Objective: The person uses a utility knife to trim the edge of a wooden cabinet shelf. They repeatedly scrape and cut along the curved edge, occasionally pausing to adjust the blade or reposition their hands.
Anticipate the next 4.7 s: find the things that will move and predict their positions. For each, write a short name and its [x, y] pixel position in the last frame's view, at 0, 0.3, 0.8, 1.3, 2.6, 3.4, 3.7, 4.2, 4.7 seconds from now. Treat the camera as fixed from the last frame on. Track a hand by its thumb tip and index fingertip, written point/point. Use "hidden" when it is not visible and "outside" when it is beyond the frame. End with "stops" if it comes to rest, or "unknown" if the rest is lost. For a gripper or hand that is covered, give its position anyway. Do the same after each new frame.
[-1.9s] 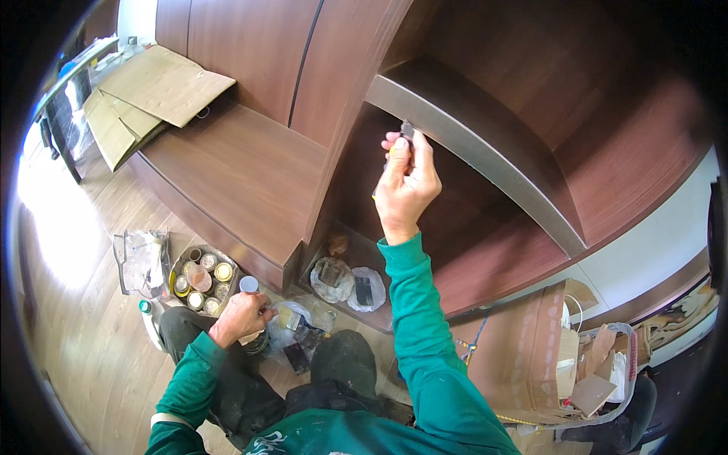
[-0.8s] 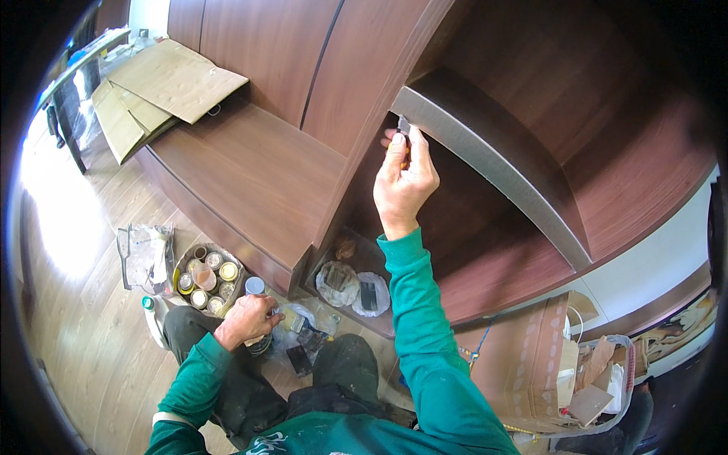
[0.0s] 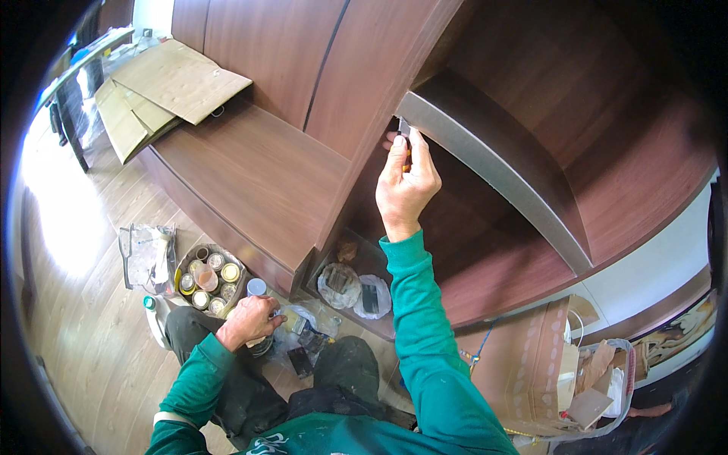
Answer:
yellow and gray utility knife: [406, 157] [407, 158] [403, 147] [398, 302] [473, 204] [466, 198] [462, 199] [449, 200] [447, 199]
left hand: [283, 322]/[269, 313] [282, 320]/[272, 312] [281, 319]/[271, 312] [330, 221]/[326, 221] [388, 175]/[391, 170] [381, 181]/[376, 177] stops
right hand: [399, 138]/[404, 124] [400, 137]/[406, 123] [398, 139]/[402, 125] [412, 275]/[410, 264] [472, 186]/[470, 175] [467, 180]/[464, 170] stops

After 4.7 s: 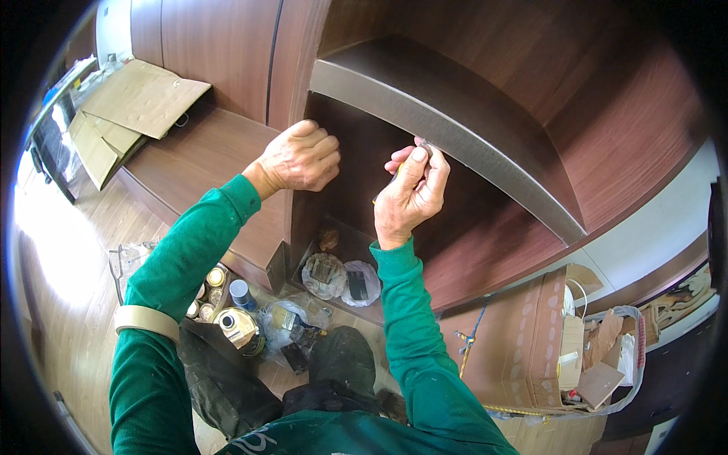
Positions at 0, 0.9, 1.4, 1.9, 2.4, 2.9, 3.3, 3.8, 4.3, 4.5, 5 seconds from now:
yellow and gray utility knife: [398, 173] [404, 162] [400, 156] [391, 160] [375, 154] [380, 156] [365, 149] [392, 180] [439, 189] [435, 186] [420, 180]
right hand: [416, 151]/[416, 138] [400, 139]/[399, 128] [391, 135]/[390, 123] [387, 132]/[388, 121] [367, 125]/[368, 114] [368, 122]/[369, 112] [354, 118]/[355, 108] [384, 160]/[384, 145] [436, 167]/[434, 154] [430, 160]/[429, 147] [419, 151]/[420, 140]

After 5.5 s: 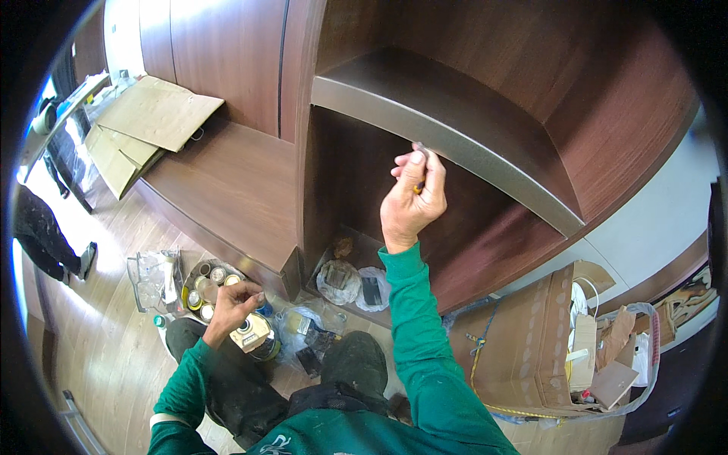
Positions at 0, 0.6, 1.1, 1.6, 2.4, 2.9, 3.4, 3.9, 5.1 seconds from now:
yellow and gray utility knife: [419, 182] [422, 175] [421, 173] [418, 173] [415, 173] [411, 169] [377, 246] [391, 232] [414, 201]
left hand: [260, 298]/[262, 293] [272, 313]/[269, 311] [276, 319]/[273, 316] [278, 322]/[274, 318] [280, 325]/[275, 318] [278, 327]/[274, 320] [322, 218]/[321, 210] [417, 135]/[414, 149] [432, 75]/[411, 53]
right hand: [412, 153]/[413, 141] [413, 152]/[413, 142] [413, 151]/[412, 141] [412, 151]/[412, 141] [408, 151]/[409, 140] [399, 145]/[400, 134] [403, 214]/[394, 211] [423, 205]/[415, 191] [411, 182]/[445, 160]

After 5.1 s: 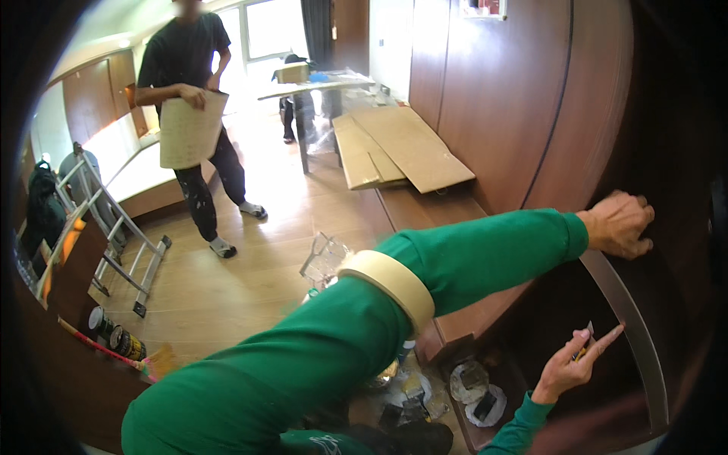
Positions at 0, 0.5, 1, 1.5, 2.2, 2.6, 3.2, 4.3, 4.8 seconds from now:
yellow and gray utility knife: [582, 348] [584, 346] [591, 353] [596, 349] [581, 358] [594, 343] [591, 341] [590, 345] [593, 335]
left hand: [641, 249]/[634, 223] [634, 250]/[625, 229] [629, 238]/[621, 234] [631, 243]/[627, 240] [629, 239]/[625, 238] [628, 237]/[622, 236] [631, 239]/[625, 237] [630, 217]/[619, 211] [633, 216]/[621, 211]
right hand: [589, 332]/[619, 326] [590, 332]/[620, 328] [597, 336]/[625, 329] [598, 334]/[626, 325] [613, 352]/[613, 335] [628, 322]/[621, 326] [629, 317]/[625, 321] [612, 334]/[613, 321] [611, 326]/[612, 314]

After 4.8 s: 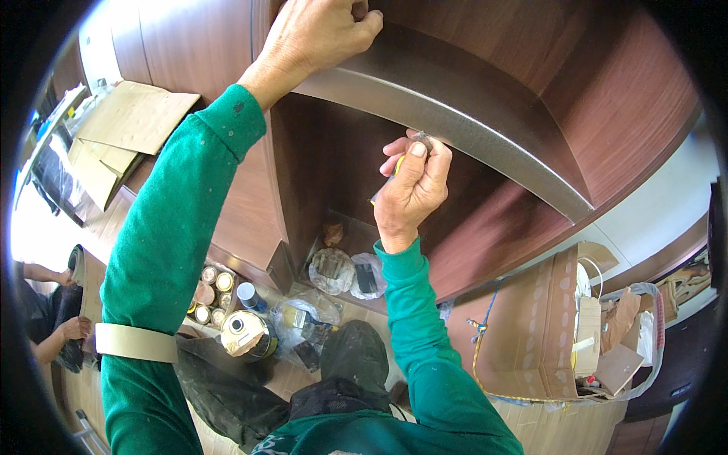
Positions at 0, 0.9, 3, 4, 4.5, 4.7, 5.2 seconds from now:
yellow and gray utility knife: [399, 167] [387, 161] [378, 142] [363, 135] [420, 186] [428, 199] [480, 231]
left hand: [374, 10]/[353, 14] [377, 10]/[354, 13] [378, 9]/[353, 14] [380, 9]/[355, 15] [389, 14]/outside [397, 37]/[392, 3] [384, 183]/[423, 127]
right hand: [418, 145]/[411, 131] [403, 137]/[395, 124] [376, 127]/[370, 113] [347, 120]/[345, 105] [411, 174]/[446, 133] [426, 194]/[443, 159] [513, 202]/[504, 185]

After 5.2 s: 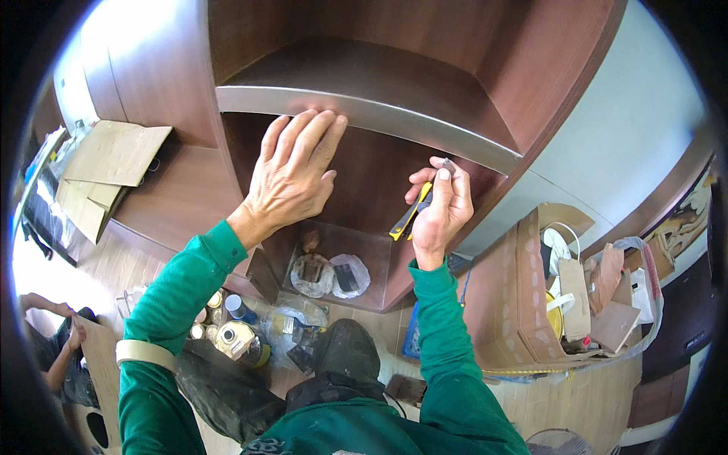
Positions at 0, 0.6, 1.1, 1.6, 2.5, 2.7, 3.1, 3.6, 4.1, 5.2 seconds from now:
yellow and gray utility knife: [419, 202] [409, 188] [366, 149] [354, 145] [326, 153] [331, 144] [314, 150] [299, 148] [290, 147] [414, 204]
left hand: [325, 175]/[343, 120] [312, 178]/[326, 121] [259, 231]/[253, 192] [195, 325]/[184, 310] [185, 356]/[171, 340] stops
right hand: [444, 170]/[434, 157] [403, 177]/[396, 162] [362, 136]/[353, 130] [344, 133]/[338, 125] [318, 129]/[311, 122] [317, 129]/[313, 120] [307, 125]/[302, 118] [286, 125]/[283, 117] [275, 125]/[274, 117] [404, 191]/[443, 151]

